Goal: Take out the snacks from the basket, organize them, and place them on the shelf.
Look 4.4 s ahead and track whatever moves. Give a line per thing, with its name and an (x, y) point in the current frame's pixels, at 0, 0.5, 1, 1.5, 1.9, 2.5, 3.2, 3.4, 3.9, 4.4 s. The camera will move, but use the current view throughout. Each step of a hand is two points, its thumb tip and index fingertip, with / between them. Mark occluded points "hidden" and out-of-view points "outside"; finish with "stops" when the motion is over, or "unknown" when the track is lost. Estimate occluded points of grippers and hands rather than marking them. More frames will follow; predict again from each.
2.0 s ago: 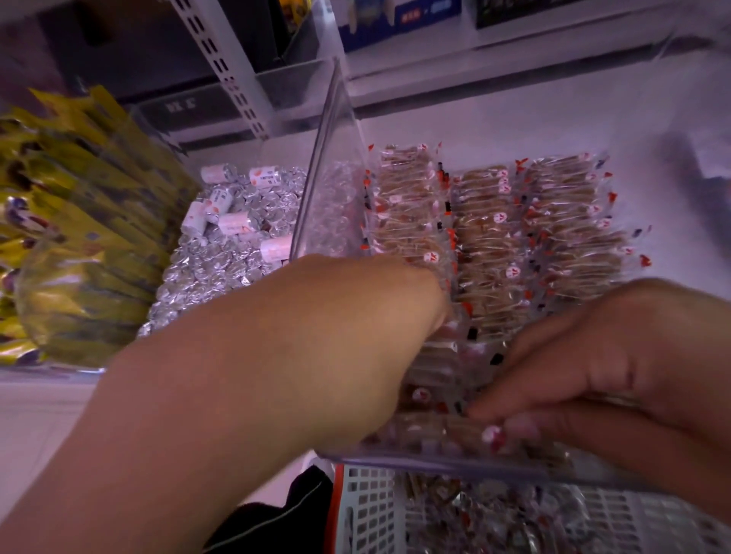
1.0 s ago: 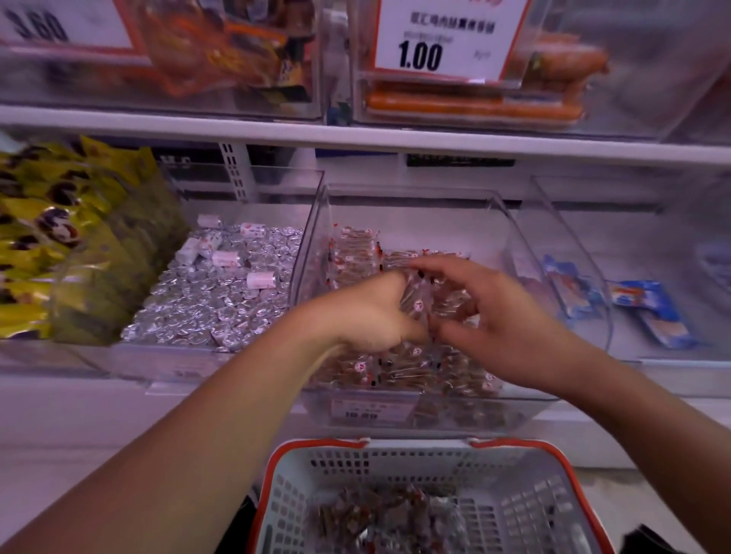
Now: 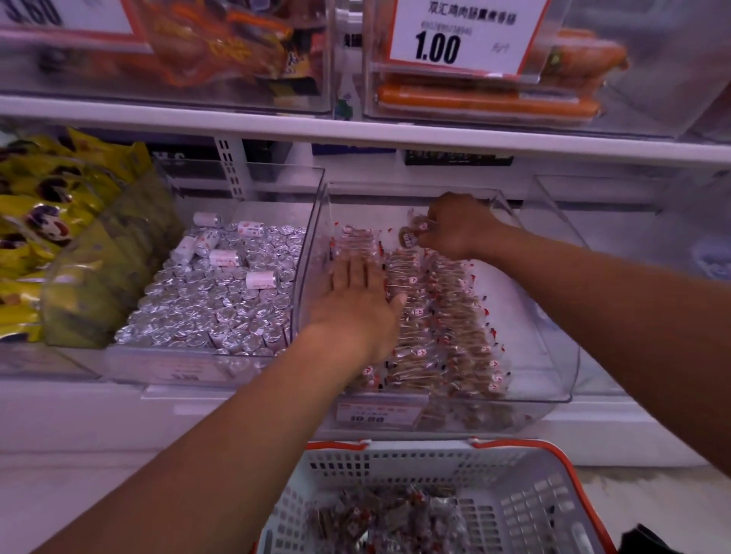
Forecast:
bunch of clear-wrapped brown snacks: (416, 232) (400, 245) (398, 245) (404, 263) stops
bunch of clear-wrapped brown snacks: hidden hidden hidden hidden hidden hidden outside outside outside (477, 503)
left hand: (399, 289)/(370, 254) (410, 293)/(368, 254) (404, 294)/(369, 260) (442, 340)/(421, 378) outside outside outside outside (420, 553)/outside (428, 460)/(440, 511)
right hand: (414, 235)/(441, 237) (403, 246)/(427, 245) (412, 242)/(411, 232) (501, 368)/(490, 361) outside outside outside outside outside (507, 547)/(508, 546)

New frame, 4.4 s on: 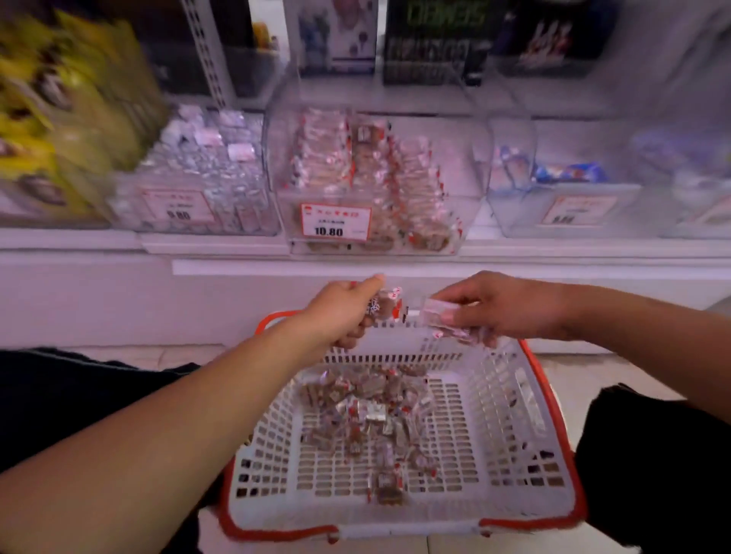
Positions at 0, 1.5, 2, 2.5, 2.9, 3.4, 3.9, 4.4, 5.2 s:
bunch of clear-wrapped brown snacks: (423, 314) (378, 131) (368, 139) (363, 137) (365, 134) stops
bunch of clear-wrapped brown snacks: hidden hidden hidden hidden hidden hidden hidden (392, 416) (366, 427)
left hand: (381, 272)/(389, 309) (331, 142)/(327, 124) (345, 160)/(324, 167) (346, 156)/(325, 168) (346, 159)/(326, 166) (365, 313)/(352, 317) (350, 413)/(304, 434) (361, 413)/(339, 425) (355, 402)/(344, 393)
right hand: (436, 317)/(440, 327) (383, 144)/(386, 128) (375, 144)/(385, 115) (365, 142)/(362, 113) (369, 148)/(361, 115) (398, 295)/(402, 306) (378, 457)/(432, 432) (394, 393)/(397, 406) (375, 446)/(384, 440)

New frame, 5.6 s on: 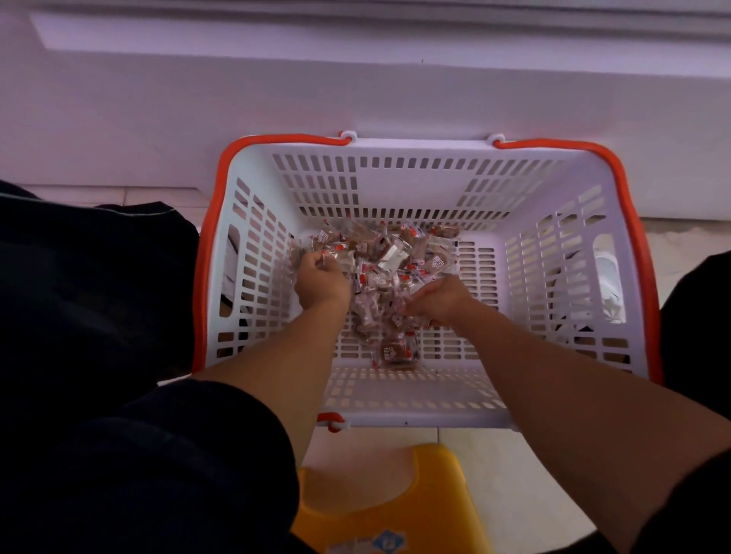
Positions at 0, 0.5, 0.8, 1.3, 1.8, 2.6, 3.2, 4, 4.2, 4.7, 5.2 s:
bunch of clear-wrapped brown snacks: (386, 299) (417, 239) (488, 47) outside outside outside outside outside stops
left hand: (326, 256)/(325, 256) (387, 248)/(395, 245) (441, 64)/(456, 90) unknown
right hand: (403, 313)/(411, 307) (447, 234)/(427, 227) (629, 56)/(568, 14) unknown

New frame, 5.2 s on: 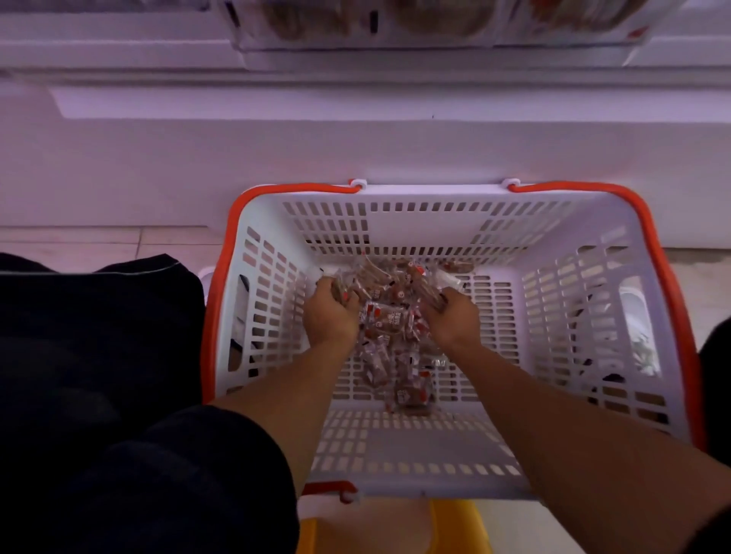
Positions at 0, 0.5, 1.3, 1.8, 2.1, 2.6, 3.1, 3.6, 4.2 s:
bunch of clear-wrapped brown snacks: (388, 292) (402, 326) (510, 80) hidden hidden hidden outside outside outside
left hand: (357, 294)/(343, 291) (369, 332)/(362, 334) (525, 115)/(491, 136) unknown
right hand: (424, 303)/(430, 304) (448, 332)/(446, 334) (596, 97)/(550, 52) unknown

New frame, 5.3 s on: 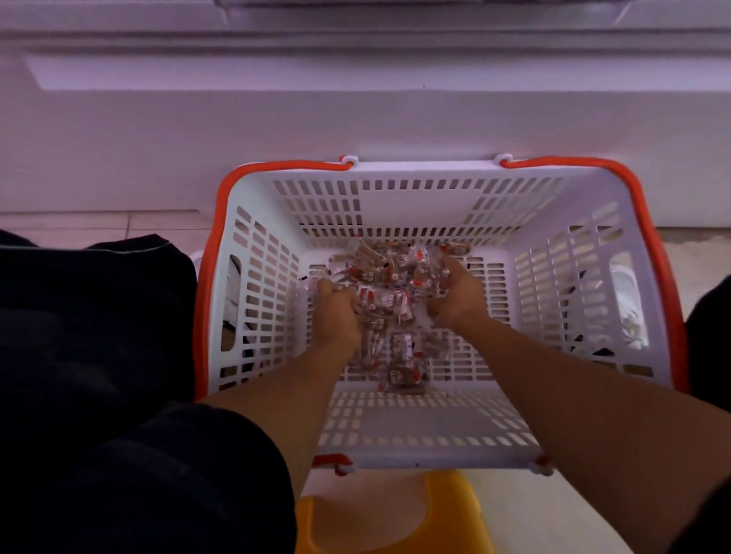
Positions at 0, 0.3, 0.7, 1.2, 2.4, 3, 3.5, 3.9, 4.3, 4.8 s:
bunch of clear-wrapped brown snacks: (340, 288) (353, 287) (385, 311) (404, 304) hidden hidden hidden hidden hidden outside
left hand: (350, 308)/(347, 291) (364, 293)/(356, 304) (385, 295)/(388, 293) (392, 293)/(404, 294) unknown
right hand: (427, 293)/(431, 274) (432, 299)/(453, 249) (410, 295)/(412, 265) (437, 293)/(437, 282) unknown

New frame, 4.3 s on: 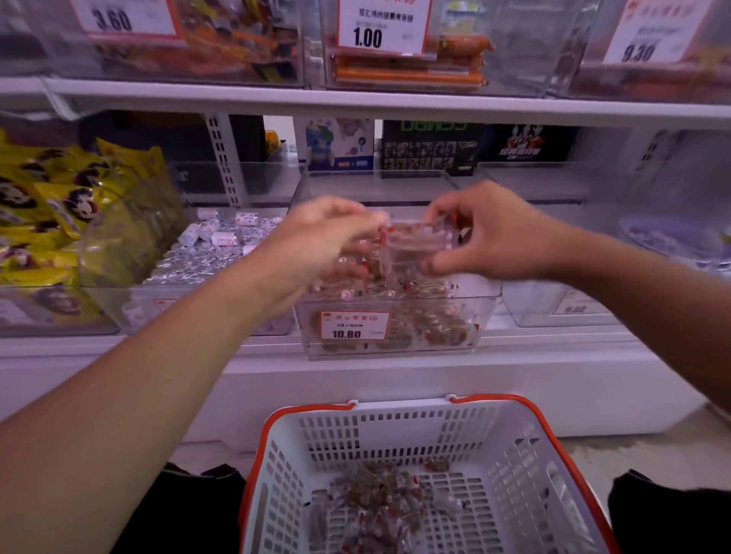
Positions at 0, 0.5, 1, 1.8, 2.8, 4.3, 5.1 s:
bunch of clear-wrapped brown snacks: (413, 247) (376, 261) (375, 265) (385, 280) hidden hidden hidden
small handful of clear-wrapped snacks: hidden hidden hidden hidden (332, 504) (339, 501) (366, 513)
small handful of clear-wrapped snacks: hidden hidden hidden hidden (404, 510) (403, 490) (404, 512)
left hand: (391, 231)/(373, 222) (353, 265)/(337, 272) (351, 269)/(343, 276) (381, 335)/(363, 349) (343, 509)/(319, 504) (364, 506)/(343, 509) (390, 534)/(372, 525)
right hand: (423, 275)/(426, 255) (384, 284)/(368, 254) (371, 276)/(363, 235) (437, 308)/(433, 325) (402, 544)/(400, 524) (399, 495)/(415, 488) (398, 525)/(408, 525)

